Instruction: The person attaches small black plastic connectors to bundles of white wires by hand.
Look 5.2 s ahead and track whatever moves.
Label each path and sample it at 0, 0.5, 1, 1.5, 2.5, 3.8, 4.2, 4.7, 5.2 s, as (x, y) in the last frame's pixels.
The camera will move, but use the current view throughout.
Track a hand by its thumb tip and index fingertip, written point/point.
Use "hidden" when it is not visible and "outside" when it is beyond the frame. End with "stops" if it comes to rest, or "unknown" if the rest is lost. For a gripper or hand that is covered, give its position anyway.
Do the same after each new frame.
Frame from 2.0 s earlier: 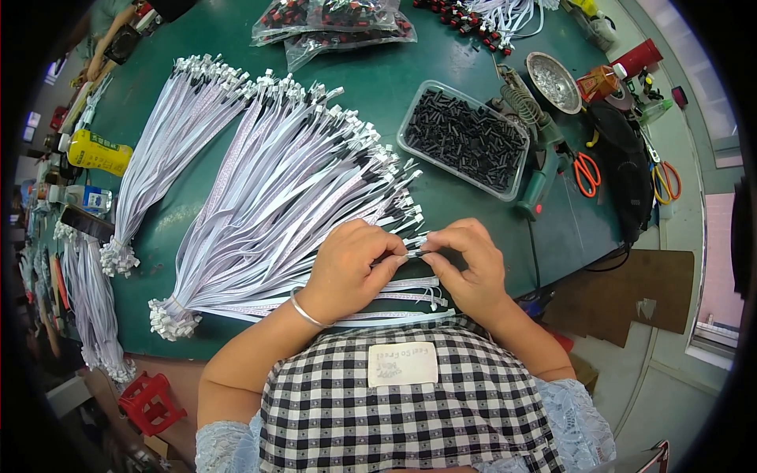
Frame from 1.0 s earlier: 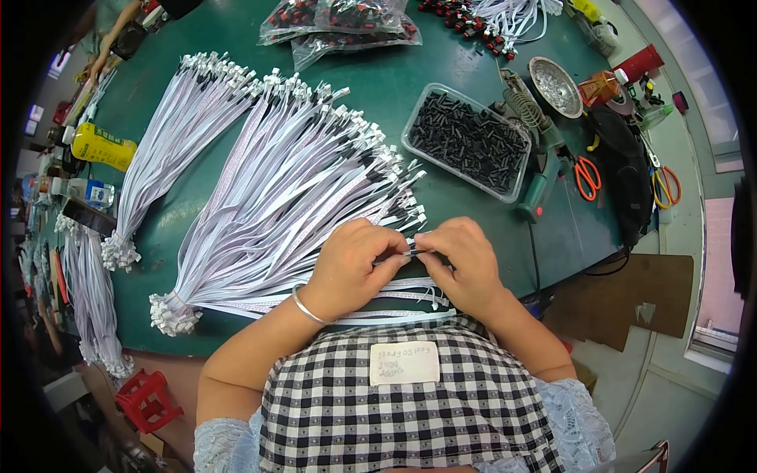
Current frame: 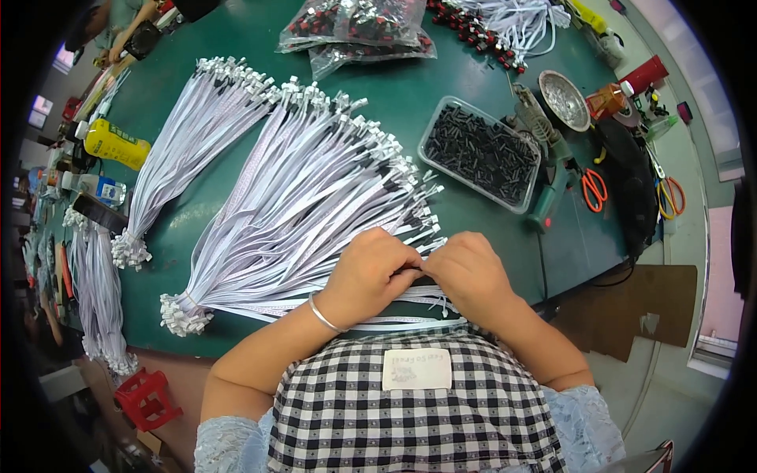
white ribbon cable with plug: (310, 284) (322, 288) (313, 293) (305, 267) hidden hidden hidden hidden hidden
white ribbon cable with plug: hidden hidden hidden (378, 270) (328, 299) (319, 292) (318, 300) (306, 295) (301, 292)
left hand: (416, 274)/(416, 265) (407, 269)/(413, 262) (389, 260)/(403, 258) (391, 224)/(401, 224) (434, 292)/(432, 283) (423, 289)/(422, 285) (419, 288)/(419, 279) (405, 265)/(407, 261) (408, 267)/(411, 262)
right hand: (434, 274)/(431, 265) (438, 285)/(437, 274) (439, 299)/(433, 287) (451, 292)/(447, 284) (437, 293)/(446, 282) (438, 290)/(437, 274) (433, 280)/(429, 273) (491, 159)/(483, 139) (493, 134)/(497, 130)

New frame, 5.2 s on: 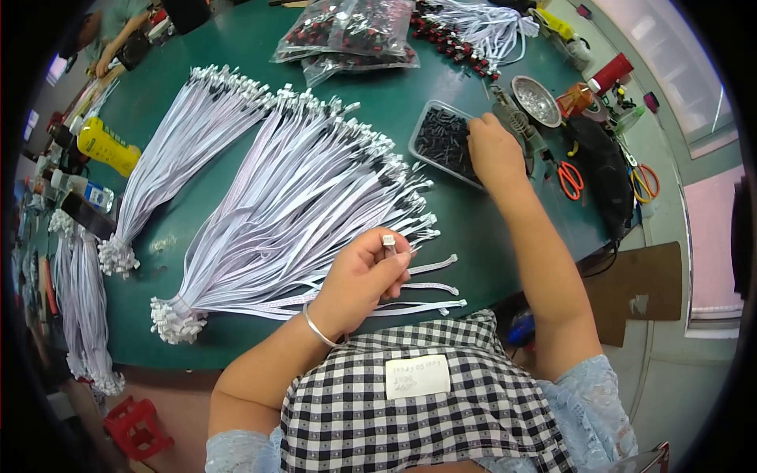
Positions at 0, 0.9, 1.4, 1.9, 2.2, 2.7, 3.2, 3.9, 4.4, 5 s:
white ribbon cable with plug: (302, 290) (309, 289) (308, 290) (308, 289) (307, 287) (310, 287) (312, 291) (316, 290) (319, 287) (314, 260)
small black plastic sleeve: hidden (445, 260) (432, 265) (431, 264) (427, 263) (428, 266) (433, 269) (427, 272) hidden hidden
left hand: (406, 257)/(408, 253) (415, 266)/(419, 268) (416, 269)/(419, 268) (415, 269)/(419, 267) (417, 266)/(420, 265) (419, 272)/(420, 271) (425, 286)/(422, 272) (422, 291)/(423, 256) (417, 288)/(417, 245) (410, 228)/(429, 186)
right hand: (472, 137)/(475, 133) (453, 267)/(445, 253) (439, 267)/(434, 258) (437, 267)/(433, 259) (438, 267)/(431, 256) (439, 266)/(434, 257) (442, 268)/(438, 262) (439, 273)/(434, 269) (434, 281)/(426, 278) (438, 211)/(432, 204)

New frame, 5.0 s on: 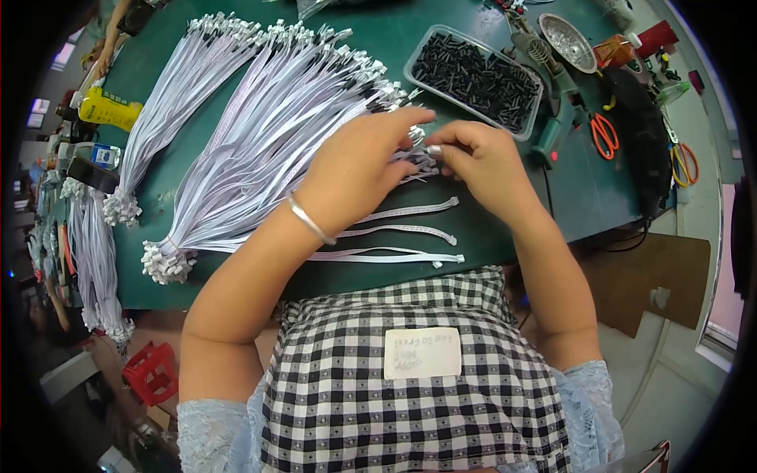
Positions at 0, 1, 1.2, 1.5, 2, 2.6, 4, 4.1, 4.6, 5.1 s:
white ribbon cable with plug: hidden (285, 222) (283, 229) (280, 231) (299, 230) (293, 226) (294, 222) (296, 225) (299, 228) (290, 231)
left hand: (405, 163)/(428, 117) (378, 184)/(391, 178) (377, 185)/(389, 179) (383, 186)/(393, 179) (413, 219)/(416, 200) (409, 199)/(409, 194) (407, 191)/(418, 172) (410, 195)/(423, 177) (425, 185)/(434, 164) (416, 191)/(426, 170)
right hand: (440, 147)/(435, 139) (439, 182)/(439, 174) (444, 197)/(446, 193) (443, 215)/(444, 209) (432, 208)/(432, 192) (417, 194)/(421, 185) (473, 88)/(470, 84) (482, 94)/(477, 88) (492, 99)/(489, 92) (503, 179)/(500, 172)

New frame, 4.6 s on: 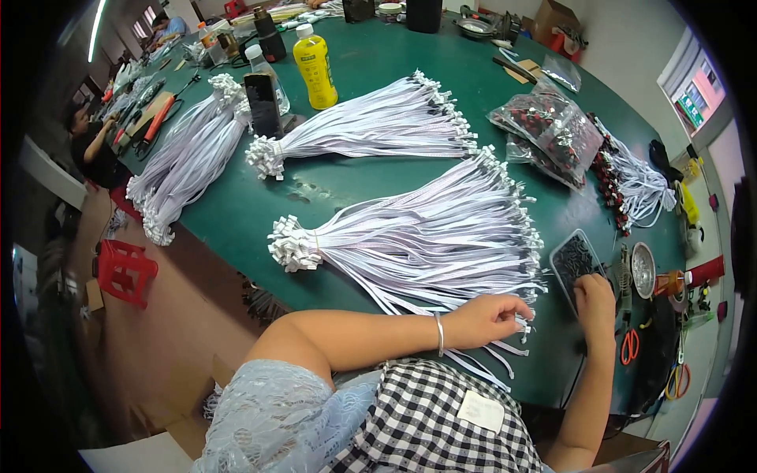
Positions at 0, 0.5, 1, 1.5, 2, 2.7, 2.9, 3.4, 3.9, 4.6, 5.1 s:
white ribbon cable with plug: (408, 302) (408, 302) (424, 307) (426, 305) (427, 303) (426, 303) (426, 303) (427, 306) (420, 306) (416, 305) (430, 304)
small black plastic sleeve: hidden hidden (534, 361) (519, 344) (516, 341) (513, 342) (513, 341) (511, 343) hidden hidden hidden
left hand: (516, 328)/(527, 317) (510, 329)/(523, 319) (500, 340)/(509, 328) (500, 340)/(500, 336) (502, 339)/(500, 336) unknown
right hand: (579, 290)/(580, 285) (563, 347)/(564, 342) (534, 369)/(537, 364) (520, 351)/(525, 345) (519, 346)/(521, 340) (515, 347)/(519, 343) (516, 345)/(519, 341) (515, 350)/(519, 344) (512, 355)/(514, 348) (509, 351)/(510, 343) (573, 328)/(578, 319)

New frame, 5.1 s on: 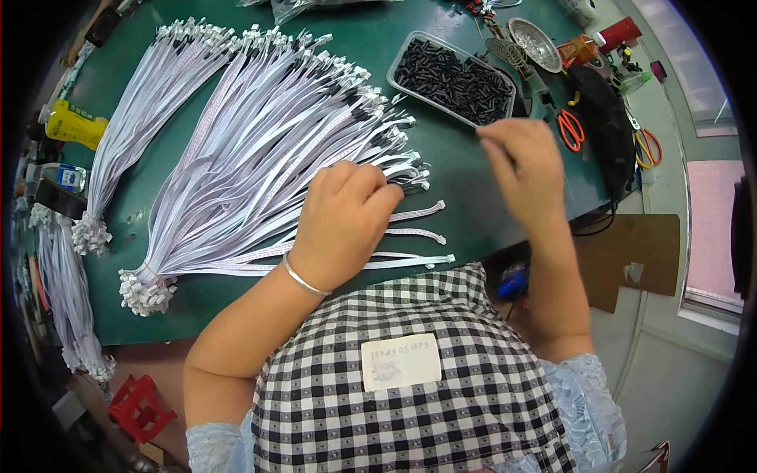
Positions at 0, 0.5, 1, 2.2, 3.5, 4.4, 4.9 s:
white ribbon cable with pink print: (280, 250) (296, 245) (295, 243) (278, 251) (279, 249) hidden hidden
white ribbon cable with pink print: (278, 257) (278, 257) (278, 257) (278, 257) (278, 257) (304, 246) (295, 237)
left hand: (387, 206)/(394, 200) (417, 227)/(424, 212) (410, 226)/(415, 215) (407, 210)/(404, 207) (402, 225)/(404, 201) (404, 235)/(417, 229) (406, 235)/(415, 227)
right hand: (483, 147)/(483, 134) (467, 114)/(469, 109) (473, 101)/(468, 94) (439, 207)/(438, 194) (431, 214)/(427, 198) (470, 106)/(463, 85) (463, 96)/(464, 87)

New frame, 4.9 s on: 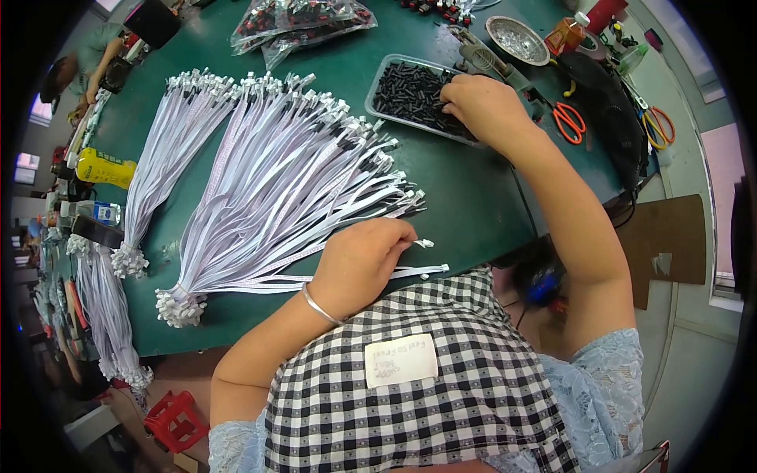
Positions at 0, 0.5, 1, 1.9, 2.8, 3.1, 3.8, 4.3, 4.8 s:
clear bag of red and black parts: (293, 18) (293, 18) (293, 18) (293, 18) outside outside (277, 0) stops
white ribbon cable with plug: (300, 280) (300, 280) (300, 280) (300, 280) (300, 280) (300, 280) (272, 296) (261, 299) (255, 304)
left hand: (401, 248)/(409, 240) (402, 240)/(402, 237) (402, 239)/(400, 226) (396, 225)/(400, 222) (281, 57)/(286, 50) (289, 9)/outside (419, 257)/(412, 241) (426, 234)/(426, 222) (427, 225)/(421, 218)
right hand: (449, 107)/(449, 98) (459, 105)/(466, 103) (412, 241)/(417, 237) (432, 230)/(431, 222) (431, 232)/(434, 229) (438, 226)/(441, 221) (454, 211)/(453, 208) (456, 202)/(452, 198) (459, 217)/(456, 216)

